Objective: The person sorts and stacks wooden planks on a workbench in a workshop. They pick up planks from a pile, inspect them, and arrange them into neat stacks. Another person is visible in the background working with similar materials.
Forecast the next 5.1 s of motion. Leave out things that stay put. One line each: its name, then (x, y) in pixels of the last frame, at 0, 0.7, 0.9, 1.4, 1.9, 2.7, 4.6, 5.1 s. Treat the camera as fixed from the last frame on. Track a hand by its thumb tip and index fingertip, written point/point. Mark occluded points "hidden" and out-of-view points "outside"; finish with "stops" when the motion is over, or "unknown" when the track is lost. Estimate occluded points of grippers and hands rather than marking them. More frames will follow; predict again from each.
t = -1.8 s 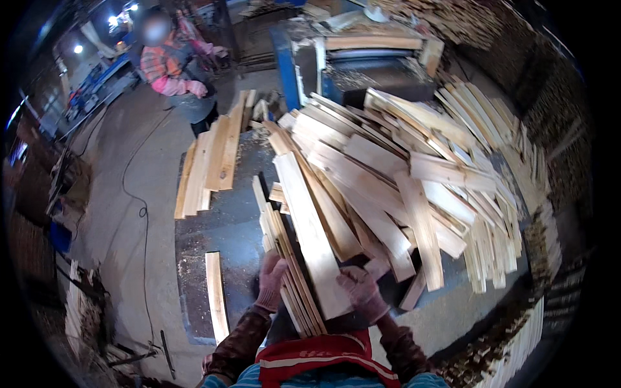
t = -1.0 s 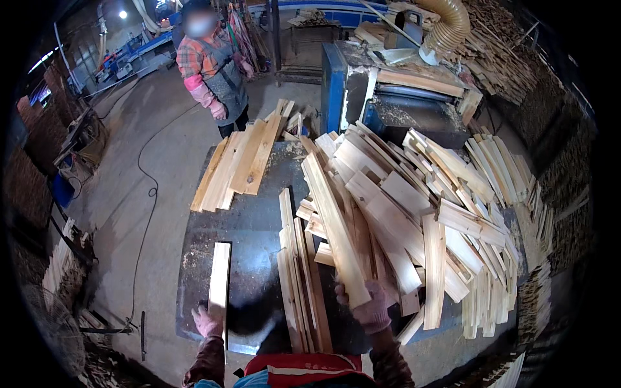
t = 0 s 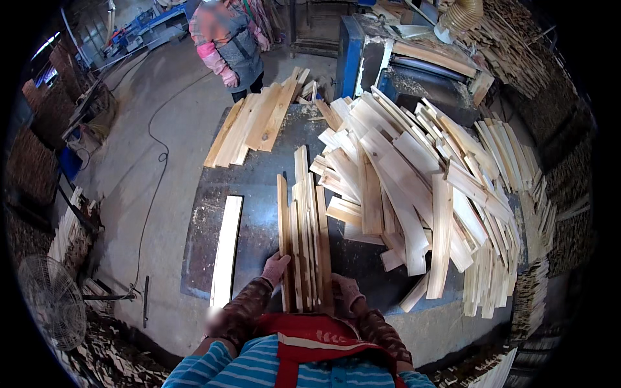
long light tan plank: (283, 241) (291, 227) stops
tan plank with small knots: (371, 199) (371, 199) (373, 187) (356, 154) (314, 174) (312, 173) (225, 231) hidden
smooth pale plank: (400, 206) (400, 206) (400, 206) (400, 206) (386, 182) (352, 185) (231, 237) (232, 236)
left hand: (290, 255)/(291, 255) (270, 247)/(270, 254) (276, 236)/(279, 240) (343, 175)/(355, 183) (298, 190)/(315, 199) (304, 204)/(309, 200) (223, 279)/(214, 275) (231, 268)/(218, 250)
right hand: (334, 275)/(330, 280) (338, 250)/(347, 231) (364, 227)/(371, 207) (323, 221)/(333, 199) (396, 240)/(421, 216) (345, 267)/(369, 246) (414, 279)/(432, 261) (417, 276)/(437, 268)

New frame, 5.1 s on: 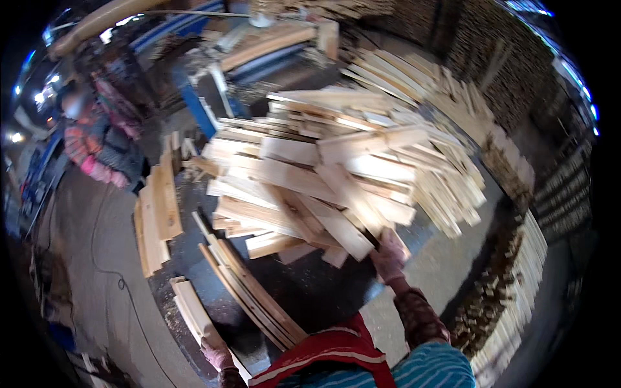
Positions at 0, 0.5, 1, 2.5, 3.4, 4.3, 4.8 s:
pinkish tan plank: (354, 204) (357, 201) (283, 214) (164, 192) (164, 199) stops
pale grained plank: hidden hidden hidden (234, 217) (191, 271) (199, 313) (199, 317)
plank with brown knots: hidden hidden hidden (291, 206) (280, 197) (263, 224) (248, 233)
left hand: (224, 343)/(204, 336) (268, 306)/(260, 309) (292, 280)/(279, 261) (215, 237)/(209, 223) (188, 270)/(212, 258) (214, 331)/(196, 329) (257, 254)/(271, 244)
right hand: (375, 249)/(389, 230) (384, 234)/(397, 220) (316, 283)/(320, 255) (294, 287)/(296, 273) (307, 228)/(293, 200) (302, 292)/(291, 281) (333, 236)/(327, 219)

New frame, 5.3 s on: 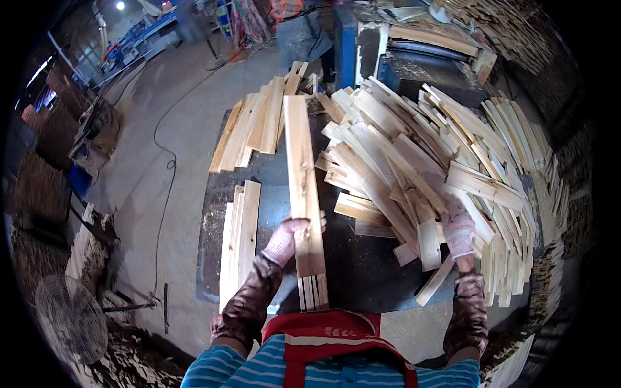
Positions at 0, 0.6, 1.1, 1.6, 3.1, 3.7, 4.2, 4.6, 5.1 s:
plank with brown knots: (304, 184) (247, 239) stops
yellowish knotty plank: hidden hidden hidden hidden hidden (450, 165) (423, 159) (338, 193) (299, 187)
left hand: (306, 225)/(313, 213) (301, 260)/(296, 257) (292, 259)/(285, 248) (280, 247)/(275, 240) (305, 255)/(283, 248) (302, 240)/(298, 239) (334, 229)/(330, 209) (348, 214)/(365, 202) (278, 189)/(316, 190)
right hand: (445, 218)/(449, 205) (419, 251)/(438, 231) (400, 292)/(422, 278) (469, 312)/(470, 310) (537, 203)/(538, 197) (460, 210)/(478, 183) (424, 216)/(449, 191) (409, 209)/(415, 183) (422, 221)/(436, 193)

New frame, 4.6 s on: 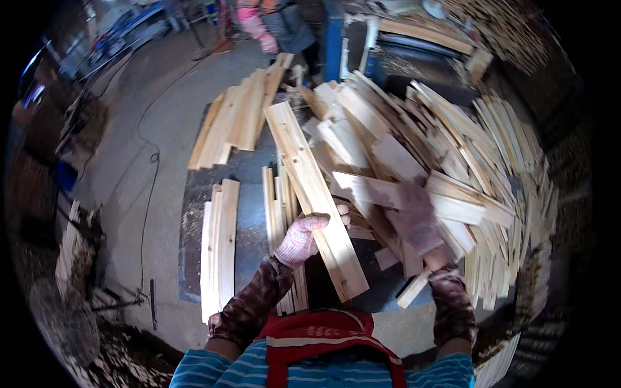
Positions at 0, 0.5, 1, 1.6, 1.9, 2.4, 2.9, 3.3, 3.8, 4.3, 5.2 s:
yellowish knotty plank: (315, 199) (276, 190) (269, 189) (375, 168) (503, 219) (539, 191) hidden hidden hidden hidden hidden
whitish plank: (378, 192) (378, 178) (373, 204) (373, 204) (373, 204) (373, 204) (373, 204) (372, 183) (301, 190) (283, 190) (269, 193)
left hand: (325, 223)/(344, 208) (254, 193)/(294, 194) (262, 188)/(274, 188) (314, 198)/(323, 196) (292, 217)/(298, 217) (280, 232)/(282, 230) (279, 232)/(281, 231) (319, 230)/(322, 227) (298, 186)/(318, 184) (263, 170)/(291, 168) (245, 172)/(275, 168)
right hand: (391, 214)/(399, 188) (405, 226)/(420, 197) (391, 223)/(407, 198) (354, 253)/(351, 249) (455, 271)/(457, 266) (534, 208)/(534, 198) (395, 234)/(407, 209) (392, 240)/(406, 211) (367, 240)/(380, 211) (395, 235)/(417, 209) (389, 222)/(406, 196)

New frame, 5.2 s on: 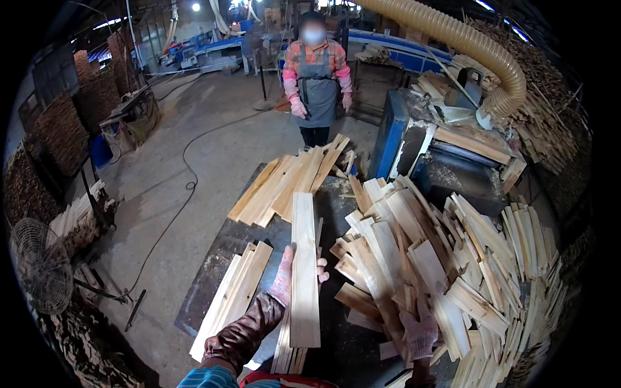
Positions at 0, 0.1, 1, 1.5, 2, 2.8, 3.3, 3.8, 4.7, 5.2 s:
whitish plank: (305, 270) (303, 266) (271, 282) (249, 292) (250, 298) stops
plank with large dark knot: (408, 272) (407, 268) (376, 304) (375, 304) (356, 294) (289, 263) (253, 274) (241, 282) hidden hidden
cream plank: hidden hidden hidden hidden (418, 315) (423, 280) (364, 293) (335, 281) (328, 289) (296, 283)
left hand: (290, 245)/(318, 250) (284, 245)/(315, 248) (267, 278)/(273, 278) (268, 297)/(259, 279) (352, 305)/(363, 302) (284, 264)/(300, 264) (270, 270)/(275, 268) (244, 304)/(243, 302) (322, 302)/(326, 297) (289, 305)/(293, 293)
right hand: (402, 317)/(422, 297) (402, 321)/(422, 302) (381, 350)/(353, 344) (376, 350)/(350, 344) (389, 349)/(414, 333) (423, 356)/(437, 335) (399, 363)/(378, 348) (340, 341)/(344, 328) (366, 355)/(381, 345) (396, 353)/(415, 346)

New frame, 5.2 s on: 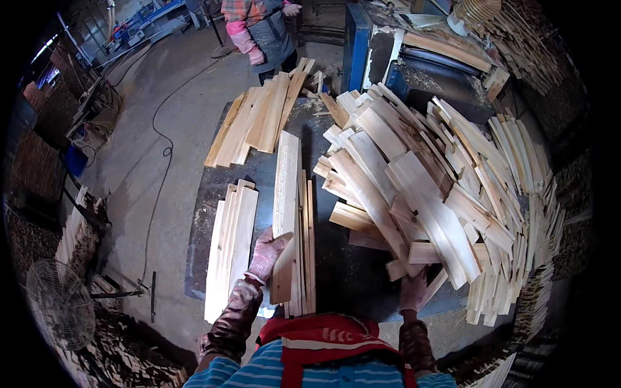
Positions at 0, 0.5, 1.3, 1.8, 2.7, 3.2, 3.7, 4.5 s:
cream plank: (285, 215) (264, 222) (266, 224) (303, 203) (481, 276) (522, 286) (549, 243) (555, 246)
reddish tan plank: (371, 206) (360, 213) (347, 214) (281, 203) (238, 232) hidden hidden hidden
left hand: (284, 241)/(286, 227) (266, 260)/(262, 242) (267, 266)/(265, 265) (291, 243)/(293, 233) (233, 249)/(223, 244) (295, 240)/(277, 226) (368, 269)/(365, 254) (486, 254)/(478, 252)
right hand: (406, 274)/(423, 265) (380, 287)/(395, 276) (352, 277)/(362, 256) (293, 272)/(305, 248) (451, 316)/(448, 316) (500, 308)/(494, 310) (534, 245)/(537, 238) (472, 281)/(485, 256)

